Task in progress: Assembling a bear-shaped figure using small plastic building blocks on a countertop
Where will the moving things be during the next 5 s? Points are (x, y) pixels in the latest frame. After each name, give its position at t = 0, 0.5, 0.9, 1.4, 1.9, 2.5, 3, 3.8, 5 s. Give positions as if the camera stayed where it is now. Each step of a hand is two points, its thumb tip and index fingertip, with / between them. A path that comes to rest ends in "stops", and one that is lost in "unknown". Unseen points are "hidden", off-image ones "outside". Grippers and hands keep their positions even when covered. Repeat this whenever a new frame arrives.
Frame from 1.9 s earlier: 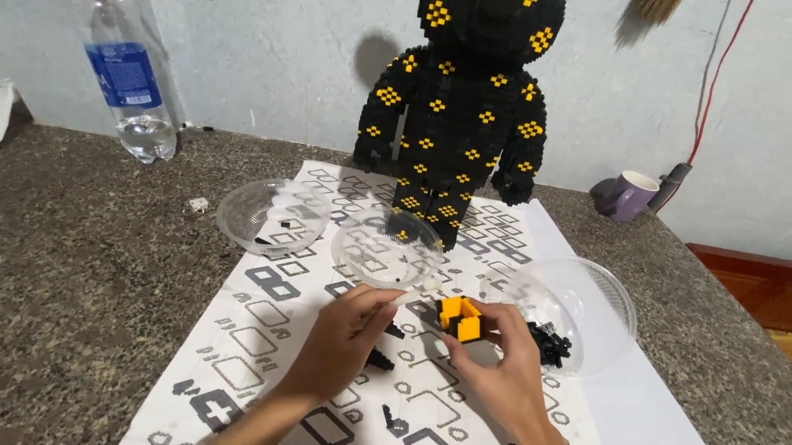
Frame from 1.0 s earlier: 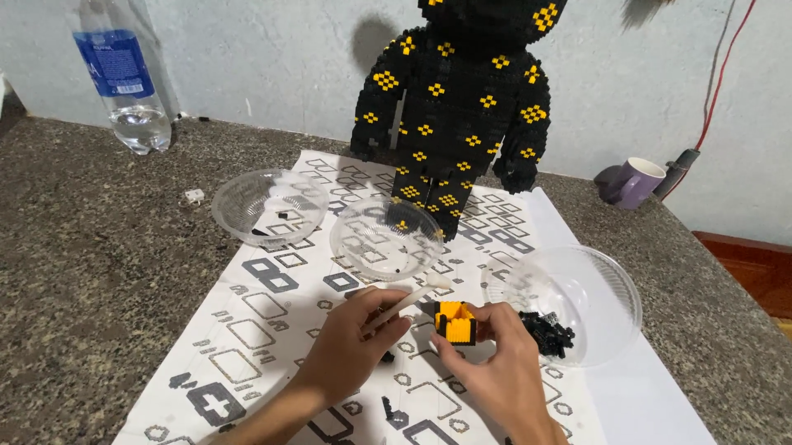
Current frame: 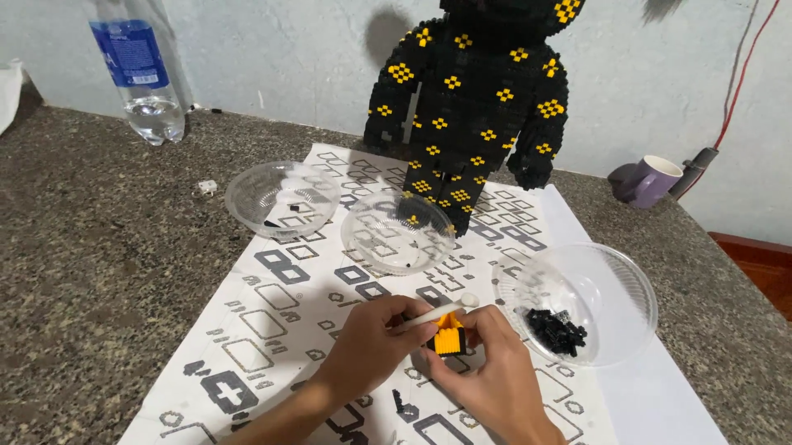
yellow and black block box: (447, 335) (448, 336) (446, 335) (445, 333) (443, 331) (432, 329) (437, 319) (446, 316) (411, 348)
small white plastic hammer: (433, 315) (436, 315) (429, 308) (426, 305) (415, 294) (380, 283) (376, 295) hidden hidden
left hand: (429, 326)/(431, 332) (432, 324)/(427, 338) (433, 324)/(426, 324) (432, 325)/(425, 321) (426, 308)/(424, 313) (374, 295)/(374, 289) (350, 309)/(357, 308) (388, 325)/(385, 323) (402, 319)/(389, 326)
right hand: (427, 354)/(458, 336) (426, 352)/(454, 337) (424, 352)/(452, 336) (424, 352)/(449, 332) (427, 352)/(452, 329) (449, 338)/(436, 312) (453, 335)/(445, 305) (460, 329)/(454, 303) (429, 350)/(427, 311)

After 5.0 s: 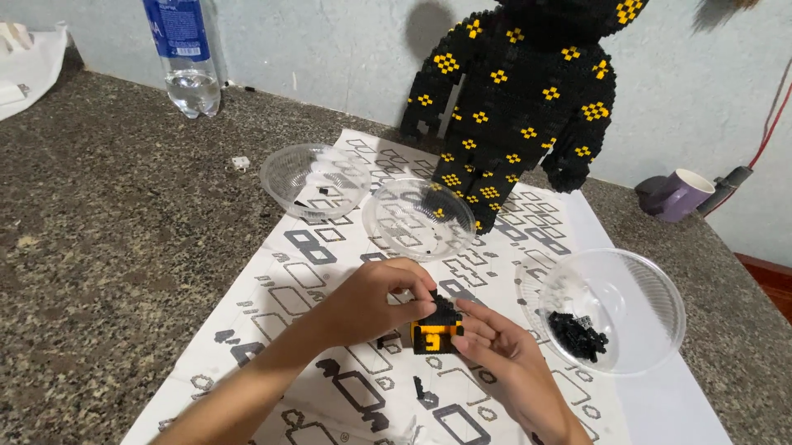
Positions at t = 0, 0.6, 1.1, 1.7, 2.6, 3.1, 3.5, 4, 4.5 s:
left hand: (432, 307)/(418, 312) (431, 314)/(423, 318) (432, 313)/(425, 319) (439, 303)/(425, 318) (435, 292)/(436, 301) (441, 299)/(437, 307) (438, 296)/(434, 307) (439, 309)/(435, 316) (436, 297)/(441, 300)
right hand: (455, 340)/(453, 302) (456, 338)/(453, 299) (458, 338)/(455, 297) (463, 332)/(460, 298) (467, 328)/(464, 293) (463, 328)/(461, 294) (464, 330)/(458, 295) (457, 341)/(457, 296) (453, 344)/(452, 312)

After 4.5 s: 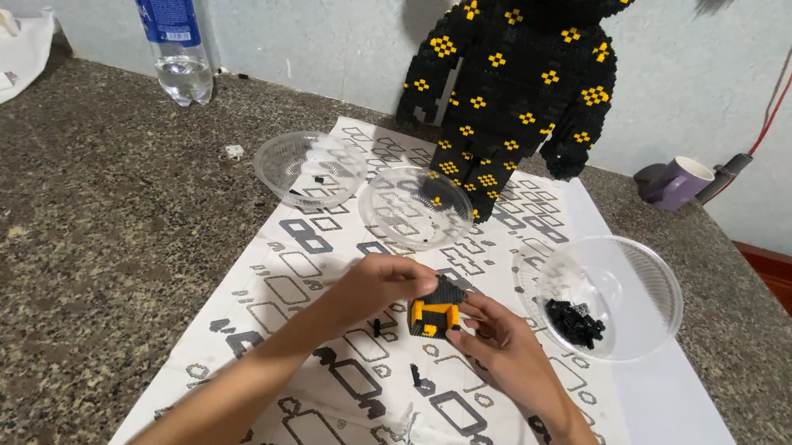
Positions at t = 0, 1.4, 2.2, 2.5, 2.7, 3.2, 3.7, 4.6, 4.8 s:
yellow and black block box: (433, 320) (445, 315) (453, 311) (454, 313) (453, 317) (463, 329) (472, 334) stops
black roof-shaped block piece: (443, 292) (446, 291) (451, 285) (457, 289) (456, 292) (464, 307) (479, 309) (498, 322) (496, 324)
left hand: (432, 286)/(438, 289) (434, 279)/(397, 292) (429, 304)/(445, 279) (427, 296)/(450, 279) (429, 304)/(447, 283) (441, 325)/(459, 305) (458, 334)/(479, 312) (475, 351)/(479, 287) (470, 355)/(475, 291)
right hand: (450, 333)/(449, 301) (471, 310)/(462, 284) (480, 304)/(471, 281) (480, 304)/(473, 279) (480, 305)/(468, 280) (482, 310)/(465, 291) (505, 302)/(490, 281) (519, 320)/(501, 301) (516, 320)/(497, 301)

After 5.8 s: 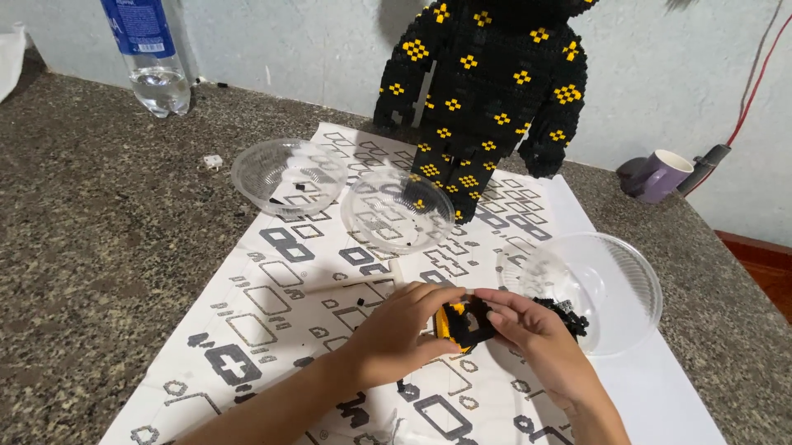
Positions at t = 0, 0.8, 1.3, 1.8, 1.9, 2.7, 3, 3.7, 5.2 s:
yellow and black block box: (448, 326) (451, 333) (455, 332) (457, 330) (444, 328) (429, 326) (431, 315) (429, 300) (432, 327)
black roof-shaped block piece: (469, 321) (467, 308) (462, 310) (463, 315) (454, 314) (436, 302) (446, 308) (433, 290) (427, 306)
left hand: (459, 349)/(463, 294) (443, 331)/(449, 317) (455, 336)/(454, 319) (455, 354)/(459, 321) (432, 303)/(455, 287) (408, 292)/(425, 292) (424, 315)/(434, 300) (422, 321)/(426, 279) (418, 330)/(426, 301)
right hand: (491, 313)/(472, 294) (499, 299)/(488, 277) (492, 301)/(474, 287) (463, 355)/(462, 292) (444, 356)/(455, 292) (401, 356)/(443, 286) (403, 334)/(439, 287) (433, 320)/(443, 272) (436, 335)/(421, 280)

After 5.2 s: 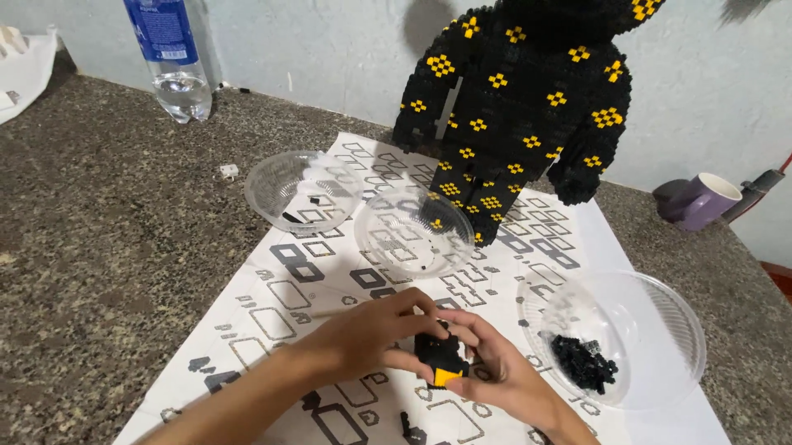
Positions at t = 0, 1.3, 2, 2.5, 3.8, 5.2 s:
yellow and black block box: (443, 371) (447, 376) (450, 373) (454, 367) (453, 352) (444, 356)
black roof-shaped block piece: (439, 347) (447, 350) (453, 348) (458, 343) (456, 326) (442, 325)
left hand: (428, 375)/(438, 341) (430, 403)/(440, 356) (436, 411)/(435, 360) (448, 404)/(460, 337) (439, 375)/(439, 324) (441, 351)/(435, 328)
right hand: (447, 381)/(435, 316) (453, 383)/(440, 311) (455, 381)/(439, 320) (466, 371)/(446, 318) (460, 363)/(451, 306) (452, 357)/(450, 301)

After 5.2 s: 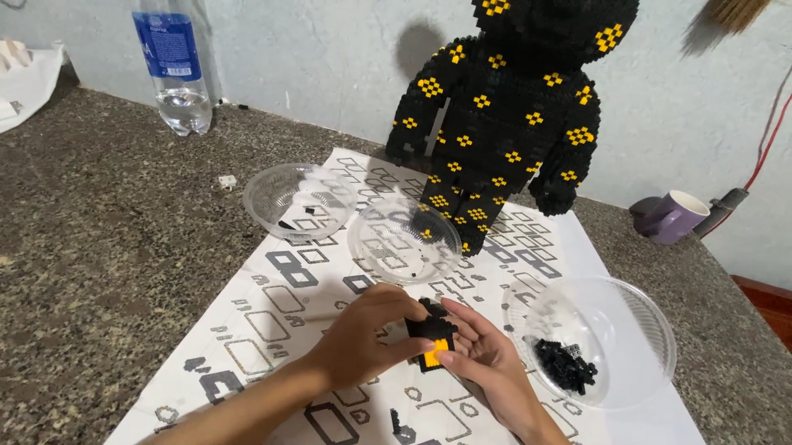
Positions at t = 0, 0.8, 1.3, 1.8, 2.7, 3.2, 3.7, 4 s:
left hand: (431, 345)/(425, 325) (434, 358)/(429, 326) (434, 358)/(435, 312) (434, 360)/(430, 294) (435, 373)/(432, 311) (427, 359)/(429, 305) (425, 365)/(429, 307) (424, 365)/(425, 313)

